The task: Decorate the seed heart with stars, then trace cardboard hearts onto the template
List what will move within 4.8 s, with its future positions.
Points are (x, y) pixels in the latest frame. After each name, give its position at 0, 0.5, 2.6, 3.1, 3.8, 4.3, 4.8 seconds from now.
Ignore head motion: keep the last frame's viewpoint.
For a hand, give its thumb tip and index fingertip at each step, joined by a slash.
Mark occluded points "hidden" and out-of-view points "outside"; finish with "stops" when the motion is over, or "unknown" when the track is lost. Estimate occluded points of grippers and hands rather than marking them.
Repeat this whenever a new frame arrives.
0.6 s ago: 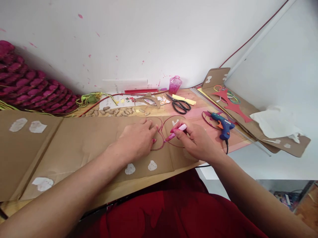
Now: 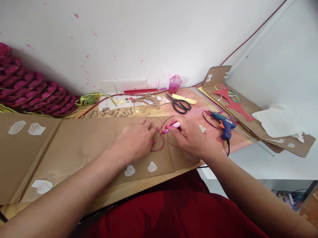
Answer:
pink marker pen: (171, 128) (174, 147) (132, 131) (134, 137) (138, 144) (140, 146) (149, 149)
right hand: (169, 127)/(167, 129) (172, 146)/(172, 150) (130, 133)/(132, 134) (132, 137)/(132, 138) (136, 146)/(137, 145) (138, 148)/(138, 147) (147, 150)/(146, 152)

